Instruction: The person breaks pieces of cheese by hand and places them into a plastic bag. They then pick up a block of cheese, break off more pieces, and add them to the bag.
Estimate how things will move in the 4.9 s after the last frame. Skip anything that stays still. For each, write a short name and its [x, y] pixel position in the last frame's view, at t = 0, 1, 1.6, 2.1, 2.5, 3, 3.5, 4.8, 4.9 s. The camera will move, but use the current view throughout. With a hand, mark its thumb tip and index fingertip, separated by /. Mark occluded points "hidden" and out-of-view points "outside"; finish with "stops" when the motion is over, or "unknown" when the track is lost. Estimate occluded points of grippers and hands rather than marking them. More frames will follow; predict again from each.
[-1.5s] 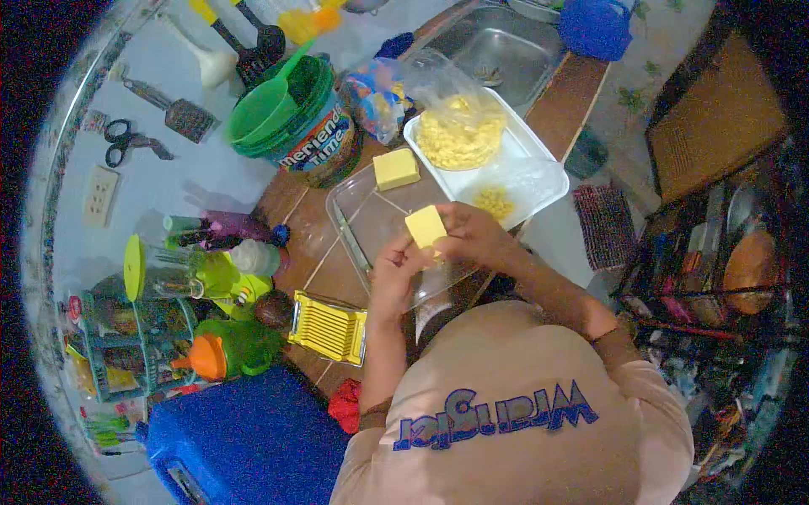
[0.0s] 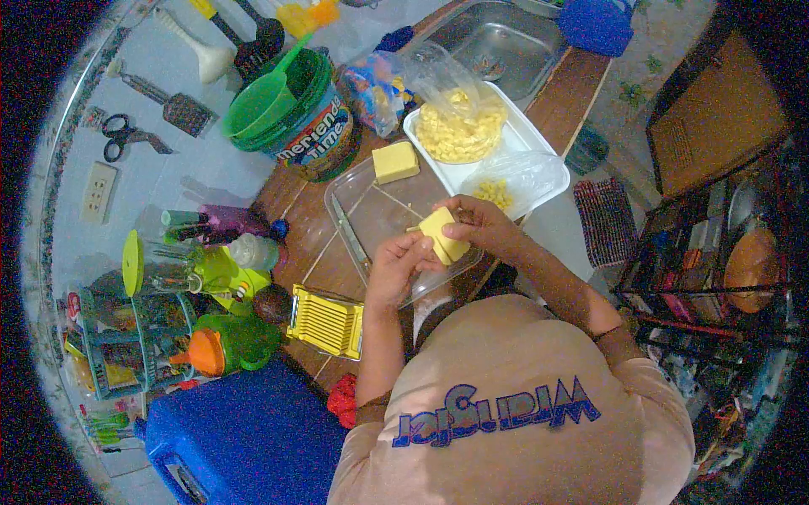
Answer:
thin yellow cheese slice: [437, 229] [399, 239] [380, 246] [430, 235] [449, 236] [456, 226] [435, 231] [465, 198] [465, 198]
sliced yellow cheese chunk: [449, 246] [423, 246] [423, 246] hidden hidden hidden hidden hidden hidden
left hand: [427, 240]/[438, 241] [386, 230]/[392, 230] [364, 242]/[371, 243] [417, 231]/[421, 229] [431, 226]/[438, 222] [437, 221]/[445, 218] [417, 231]/[423, 219] [446, 224]/[443, 220] [447, 225]/[443, 220]
right hand: [447, 231]/[437, 213] [433, 214]/[430, 200] [414, 244]/[408, 224] [431, 234]/[418, 211] [444, 223]/[433, 215] [453, 219]/[442, 208] [439, 229]/[421, 214] [450, 213]/[447, 211] [451, 213]/[448, 213]

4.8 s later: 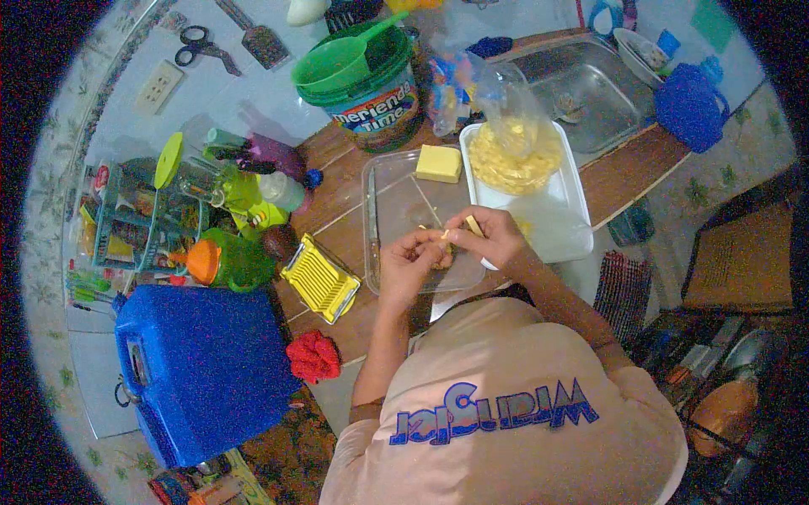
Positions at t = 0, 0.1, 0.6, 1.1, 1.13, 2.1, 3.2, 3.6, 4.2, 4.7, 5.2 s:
thin yellow cheese slice: [473, 227] [472, 227] [478, 231] [479, 227] [479, 228] [489, 224] [486, 232] [484, 235] [486, 218] [480, 221] [481, 227]
left hand: [445, 244]/[445, 238] [444, 245]/[445, 239] [444, 240]/[446, 234] [446, 244]/[448, 237] [446, 244]/[448, 237] [448, 240]/[448, 233] [452, 251]/[452, 244] [448, 240]/[453, 237] [447, 229]/[450, 228] [439, 226]/[447, 224] [451, 235]/[457, 231]
right hand: [453, 235]/[453, 231] [453, 236]/[452, 233] [457, 240]/[455, 233] [458, 239]/[460, 234] [459, 239]/[460, 233] [465, 234]/[466, 229] [463, 246]/[464, 241] [462, 246]/[459, 231] [480, 230]/[471, 199] [478, 229]/[471, 199] [465, 235]/[462, 223]

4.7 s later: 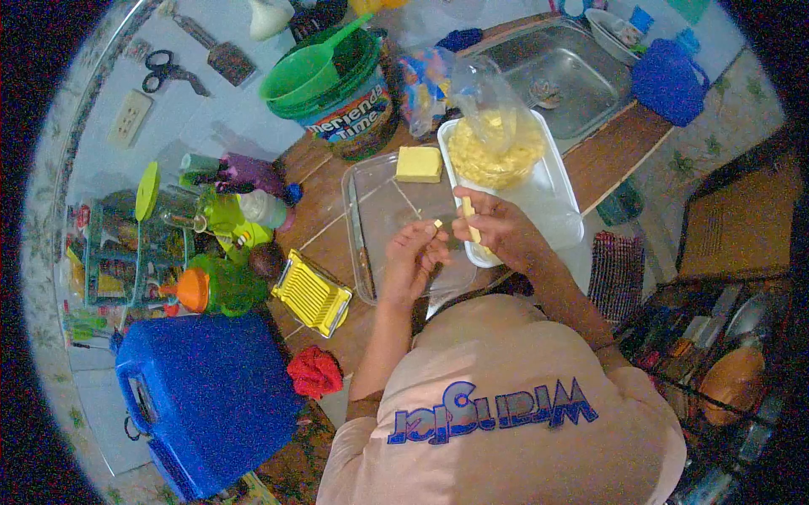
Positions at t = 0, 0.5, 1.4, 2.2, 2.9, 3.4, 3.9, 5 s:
left hand: [429, 229]/[436, 226] [442, 238]/[447, 233] [439, 235]/[449, 236] [437, 232]/[444, 232] [442, 236]/[444, 233] [446, 237]/[447, 232] [444, 237]/[443, 231] [445, 224]/[451, 220]
right hand: [468, 228]/[458, 198] [456, 237]/[452, 224] [455, 239]/[453, 228] [455, 235]/[455, 226] [456, 233]/[456, 231] [454, 234]/[460, 239] [449, 236]/[450, 230] [459, 222]/[457, 212]

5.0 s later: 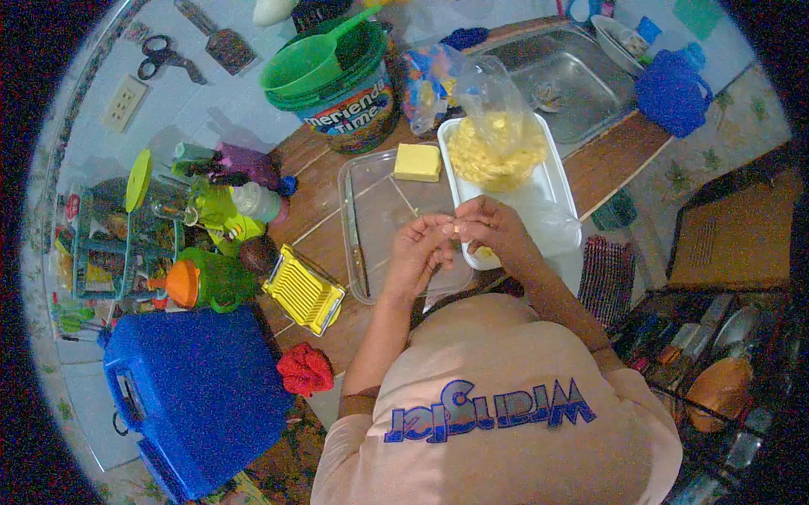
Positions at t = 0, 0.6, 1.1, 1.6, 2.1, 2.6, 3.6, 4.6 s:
left hand: [447, 227]/[452, 224] [492, 230]/[494, 230] [501, 235]/[500, 233] [489, 227]/[492, 223] [503, 233]/[499, 241] [496, 231]/[502, 239] [491, 233]/[490, 200] [493, 224]/[491, 191]
right hand: [462, 226]/[459, 215] [514, 227]/[508, 222] [512, 239]/[511, 227] [517, 236]/[514, 220] [518, 234]/[520, 207] [525, 228]/[525, 203] [506, 236]/[509, 229] [502, 230]/[507, 216]

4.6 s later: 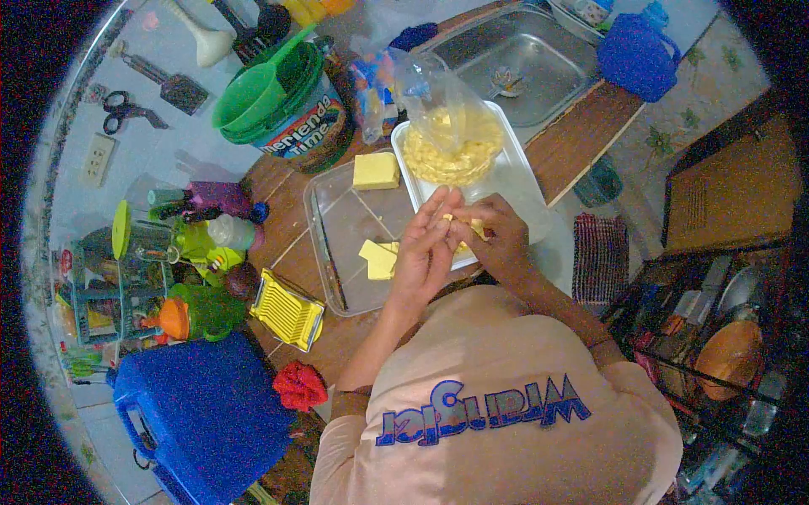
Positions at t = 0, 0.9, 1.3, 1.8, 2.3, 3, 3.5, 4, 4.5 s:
thin yellow cheese slice: [478, 229] [478, 230] [489, 236] [494, 236] [489, 237] [485, 243] [490, 239] [492, 234] [470, 219]
left hand: [445, 224]/[443, 190] [447, 229]/[456, 206] [456, 233]/[468, 224] [457, 233]/[470, 227] [458, 233]/[472, 230] [454, 247]/[471, 237] [460, 239]/[477, 235] [432, 225]/[439, 221] [447, 230]/[448, 222]
right hand: [457, 228]/[460, 213] [464, 238]/[464, 222] [468, 242]/[467, 224] [470, 243]/[467, 224] [468, 244]/[465, 225] [472, 252]/[466, 238] [473, 250]/[471, 232] [485, 237]/[478, 223] [477, 228]/[465, 211]

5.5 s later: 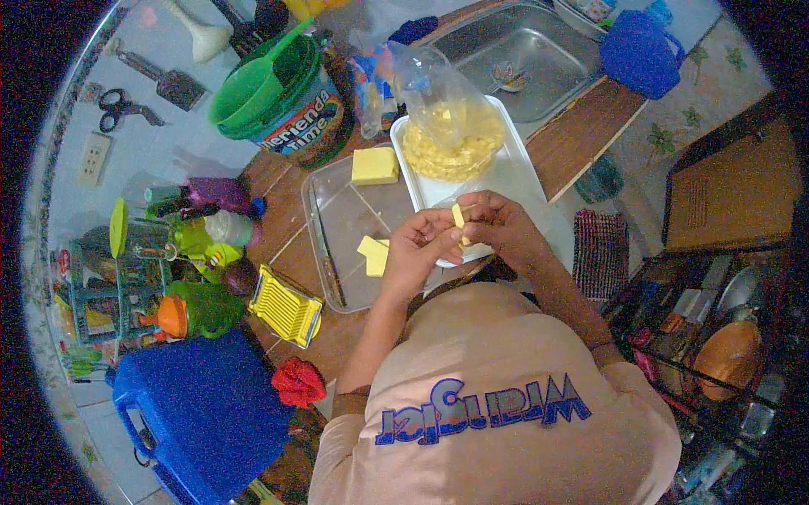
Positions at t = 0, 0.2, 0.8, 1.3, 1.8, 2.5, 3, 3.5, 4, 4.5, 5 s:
thin yellow cheese slice: [459, 221] [460, 222] [459, 219] [461, 214] [483, 205] [488, 221] [486, 220] [493, 222] [496, 229] [499, 237] [483, 237]
left hand: [457, 232]/[456, 219] [456, 231]/[456, 218] [453, 224]/[455, 215] [442, 215]/[455, 216] [441, 222]/[441, 203] [453, 228]/[446, 197] [452, 230]/[451, 222] [453, 233]/[451, 227] [453, 241]/[457, 235] [453, 248]/[457, 241] [448, 240]/[459, 234]
right hand: [466, 229]/[461, 205] [467, 229]/[463, 198] [469, 225]/[466, 196] [470, 218]/[467, 198] [477, 208]/[471, 191] [462, 226]/[462, 227] [463, 222]/[464, 227] [464, 233]/[471, 231] [468, 241]/[476, 233] [468, 246]/[467, 236] [463, 246]/[460, 231]

